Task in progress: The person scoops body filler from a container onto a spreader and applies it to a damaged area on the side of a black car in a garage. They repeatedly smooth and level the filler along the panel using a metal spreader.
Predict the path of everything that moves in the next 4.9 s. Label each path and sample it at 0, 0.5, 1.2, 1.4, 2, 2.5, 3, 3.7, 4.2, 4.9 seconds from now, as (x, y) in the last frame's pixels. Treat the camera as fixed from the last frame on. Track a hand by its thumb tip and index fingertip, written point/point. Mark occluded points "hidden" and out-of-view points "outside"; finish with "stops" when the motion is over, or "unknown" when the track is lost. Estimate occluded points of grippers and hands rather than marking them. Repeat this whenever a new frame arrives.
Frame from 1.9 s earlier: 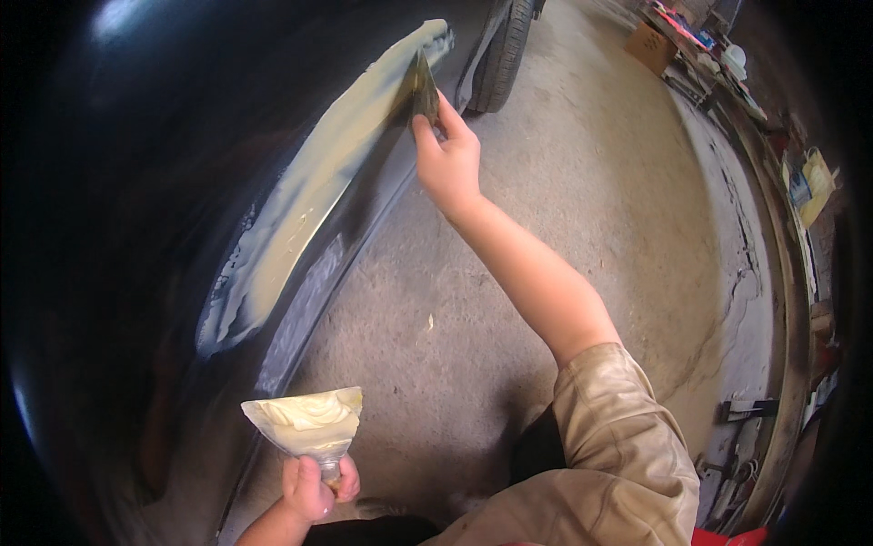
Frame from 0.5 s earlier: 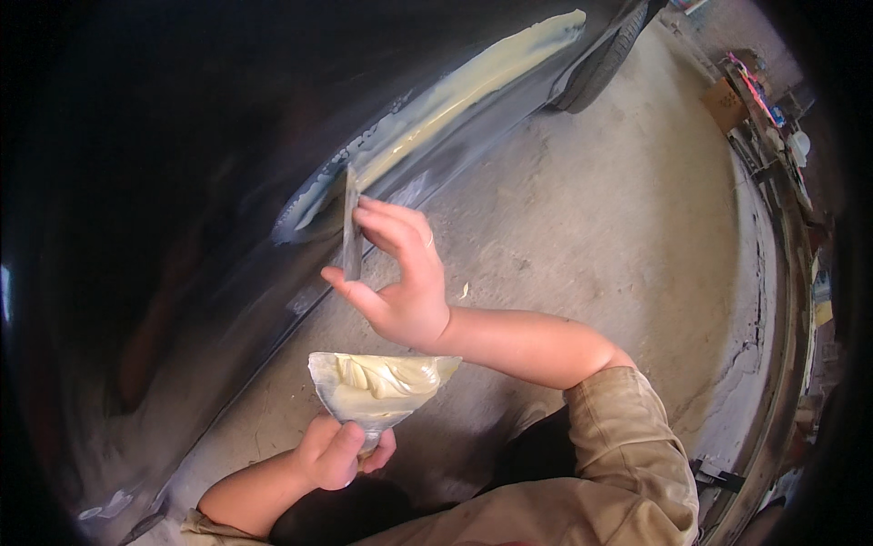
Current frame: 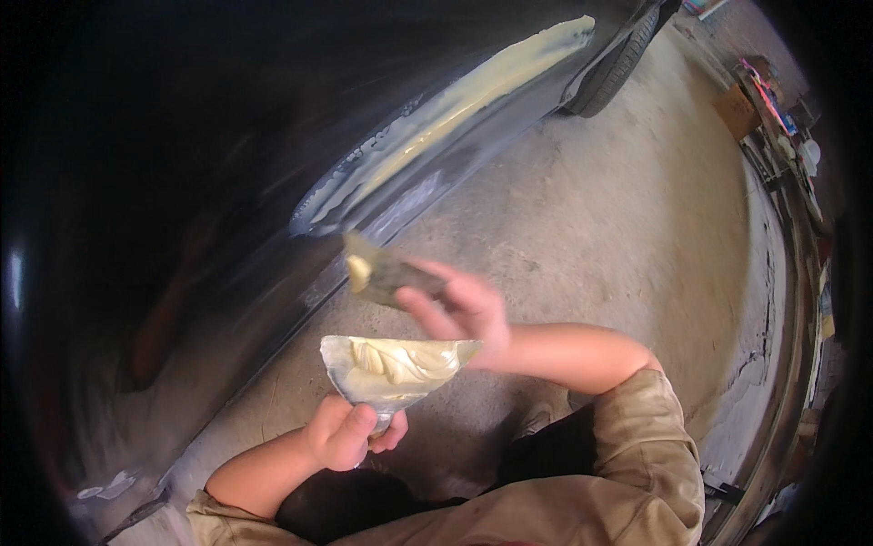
putty knife loaded with yellow filler: (389, 377) (396, 353) (390, 291) (367, 273) (354, 323) (364, 334) (361, 348) (363, 360) (371, 367) (376, 366)
flat rectangular metal spreader: (385, 274) (522, 382) (537, 245) (461, 304) (620, 118) (610, 38) (578, 59) (510, 83) (421, 141) (337, 259)
left hand: (363, 407)/(409, 412) (391, 384)/(418, 404) (379, 341)/(421, 370) (428, 362)/(419, 324) (406, 385)/(382, 403) (406, 395)/(385, 406) (396, 404)/(372, 411) (396, 411)/(372, 417) (402, 415)/(376, 418) (397, 416)/(396, 402)
right hand: (405, 294)/(394, 257) (540, 362)/(533, 369) (563, 274)/(564, 227) (506, 351)/(477, 312) (624, 151)/(617, 126) (608, 51)/(608, 38) (568, 73)/(582, 52) (485, 121)/(511, 76) (417, 185)/(430, 132) (372, 285)/(341, 251)

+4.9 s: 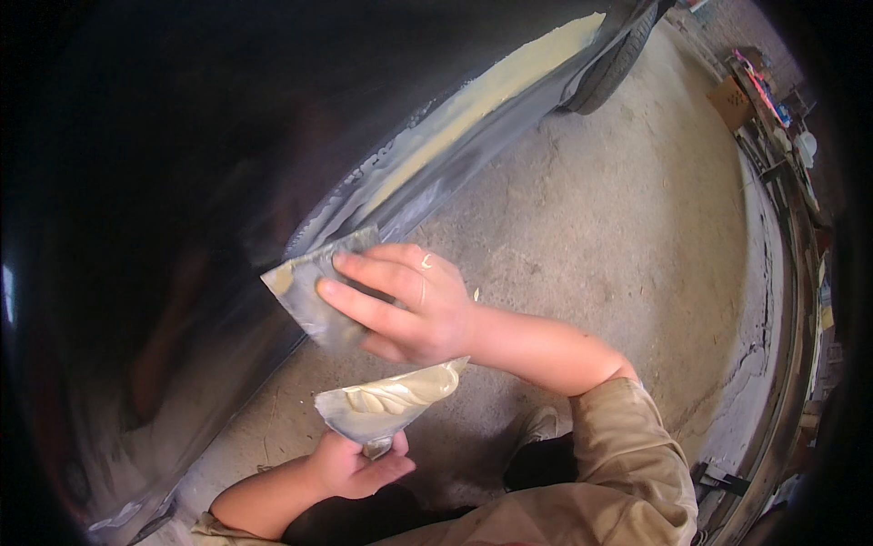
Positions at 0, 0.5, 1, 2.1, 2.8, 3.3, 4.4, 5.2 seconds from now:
putty knife loaded with yellow filler: (381, 407) (399, 374) (371, 338) (382, 381) (370, 397) (364, 408) (418, 393) (464, 415)
flat rectangular metal spreader: (327, 289) (546, 370) (542, 263) (515, 138) (444, 166) (349, 247) (548, 401) (544, 280)
left hand: (409, 462)/(406, 445) (376, 407)/(406, 430) (380, 400)/(415, 417) (428, 439)/(405, 451) (415, 445)/(394, 454) (408, 457)/(386, 462) (409, 428)/(431, 429) (420, 434)/(442, 472)
right hand: (371, 316)/(332, 283) (523, 363)/(500, 348) (536, 295)/(522, 250) (526, 179)/(524, 147) (442, 226)/(450, 161) (376, 281)/(349, 246) (564, 371)/(546, 379) (577, 289)/(545, 313)

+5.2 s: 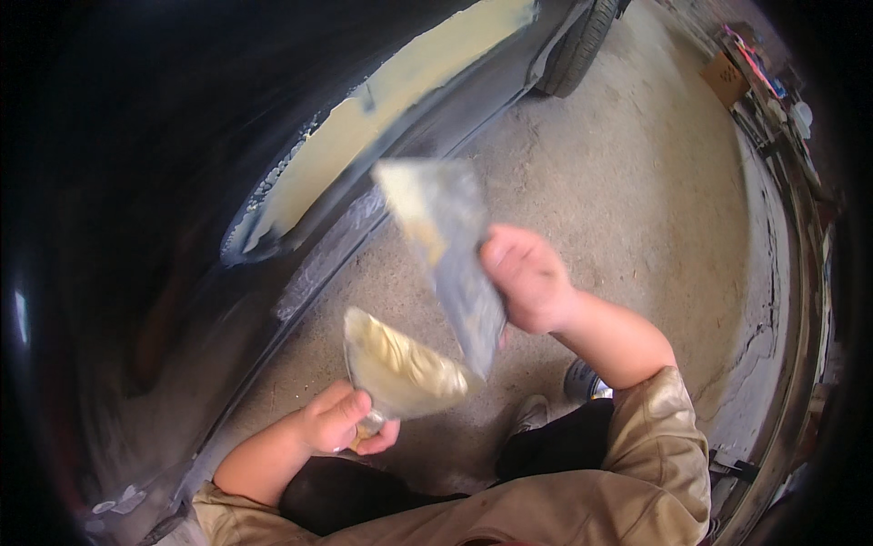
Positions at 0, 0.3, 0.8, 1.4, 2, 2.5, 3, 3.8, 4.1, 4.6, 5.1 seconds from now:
putty knife loaded with yellow filler: (397, 377) (329, 374) (344, 352) (323, 352) (323, 355) (326, 356) (329, 360) (331, 369) (333, 372) stops
flat rectangular metal spreader: (447, 253) (424, 278) (551, 87) (552, 11) (509, 18) (454, 44) (389, 90) (316, 169) (288, 200) (260, 252) (246, 294)
left hand: (349, 387)/(385, 432) (293, 392)/(377, 395) (317, 379)/(380, 371) (299, 382)/(359, 368) (298, 381)/(359, 376) (301, 385)/(362, 379) (303, 390)/(363, 382) (303, 396)/(359, 409) (308, 397)/(354, 418) (305, 404)/(364, 401) (302, 408)/(364, 408)
right hand: (478, 259)/(455, 283) (450, 262)/(431, 262) (560, 92)/(558, 78) (549, 26)/(555, 1) (490, 52)/(512, 5) (435, 94)/(462, 23) (379, 150)/(393, 68) (321, 221)/(307, 150) (303, 250)/(275, 190) (287, 286)/(242, 245) (285, 322)/(234, 302)

